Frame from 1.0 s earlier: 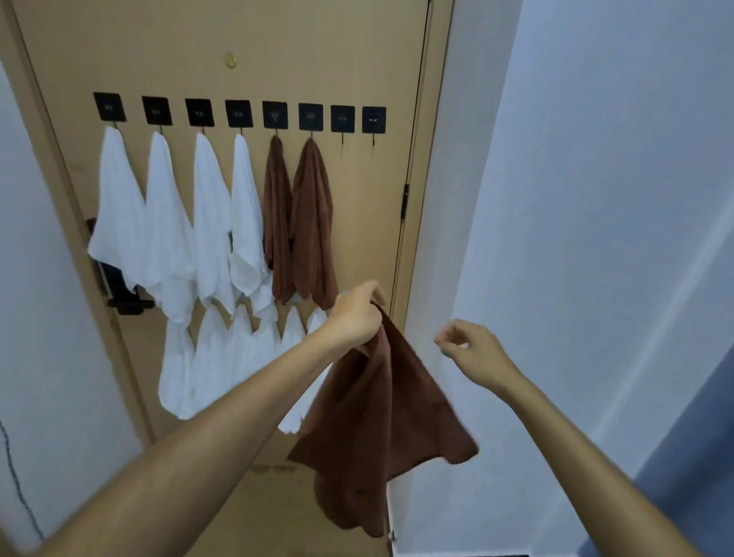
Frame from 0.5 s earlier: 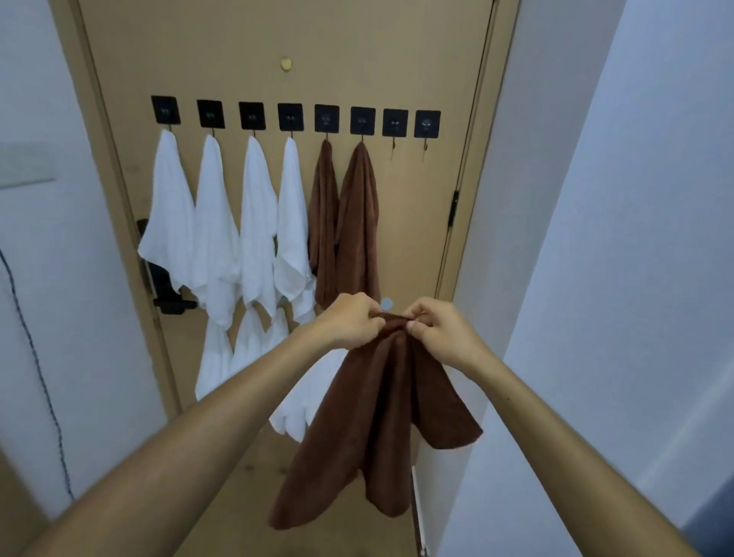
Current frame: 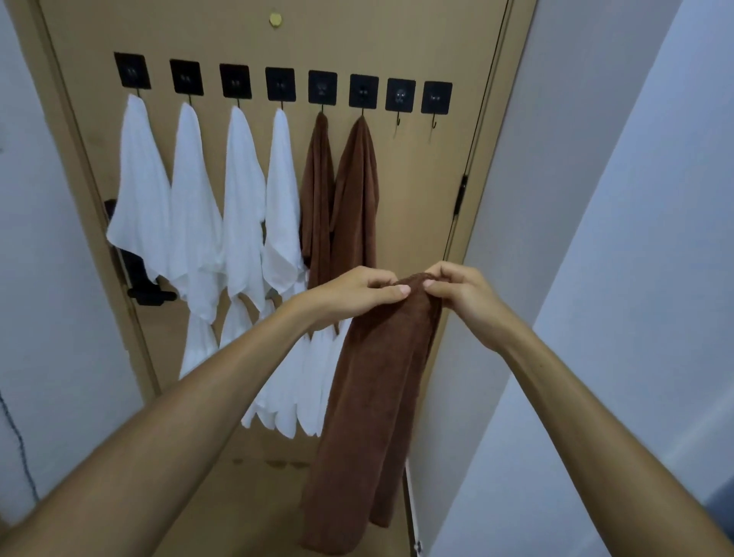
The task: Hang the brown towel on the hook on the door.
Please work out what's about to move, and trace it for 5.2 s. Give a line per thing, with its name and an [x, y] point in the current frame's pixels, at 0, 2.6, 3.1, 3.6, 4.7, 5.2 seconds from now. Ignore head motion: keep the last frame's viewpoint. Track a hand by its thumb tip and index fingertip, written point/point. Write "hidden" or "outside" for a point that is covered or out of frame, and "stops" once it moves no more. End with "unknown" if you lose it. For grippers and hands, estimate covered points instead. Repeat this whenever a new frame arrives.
brown towel: [373, 402] [390, 220] stops
left hand: [411, 287]/[399, 304] [365, 312]/[369, 304] [387, 308]/[388, 299] [407, 411]/[403, 388] outside outside
right hand: [422, 285]/[421, 290] [398, 246]/[398, 241] [405, 303]/[409, 317] [412, 416]/[421, 401] outside outside

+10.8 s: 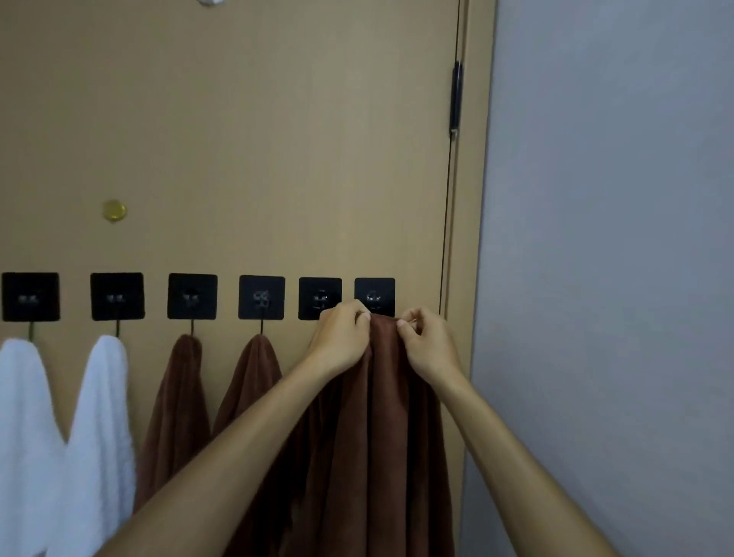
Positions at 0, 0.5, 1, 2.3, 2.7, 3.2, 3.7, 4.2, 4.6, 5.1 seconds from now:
left hand: [361, 309]/[371, 322] [368, 352]/[364, 339] [381, 447]/[362, 392] outside unknown
right hand: [401, 318]/[398, 322] [396, 348]/[388, 341] [383, 418]/[389, 385] outside unknown

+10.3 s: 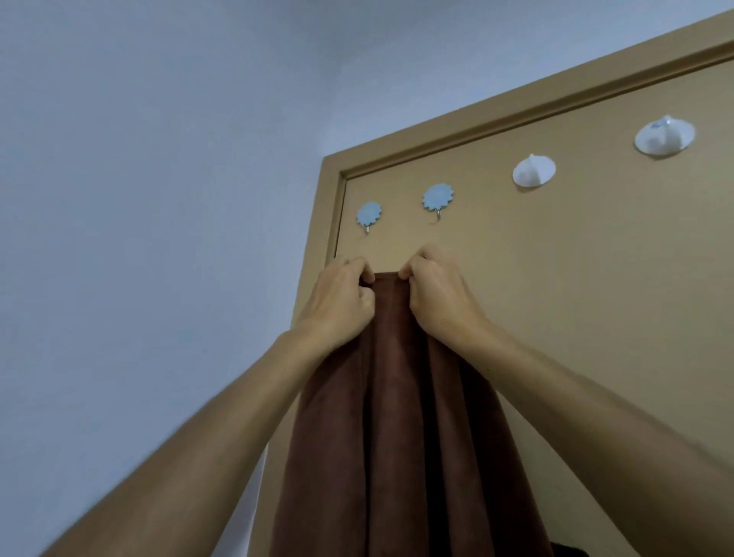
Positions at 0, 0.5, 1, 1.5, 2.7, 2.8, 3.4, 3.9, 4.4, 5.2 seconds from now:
brown towel: [396, 431] [381, 350] [371, 358] [351, 403] [345, 503] stops
left hand: [358, 286]/[370, 281] [354, 229]/[362, 219] [348, 237]/[353, 251] [347, 293]/[352, 270] unknown
right hand: [422, 279]/[406, 275] [398, 226]/[390, 222] [376, 235]/[377, 245] [360, 300]/[370, 275] unknown

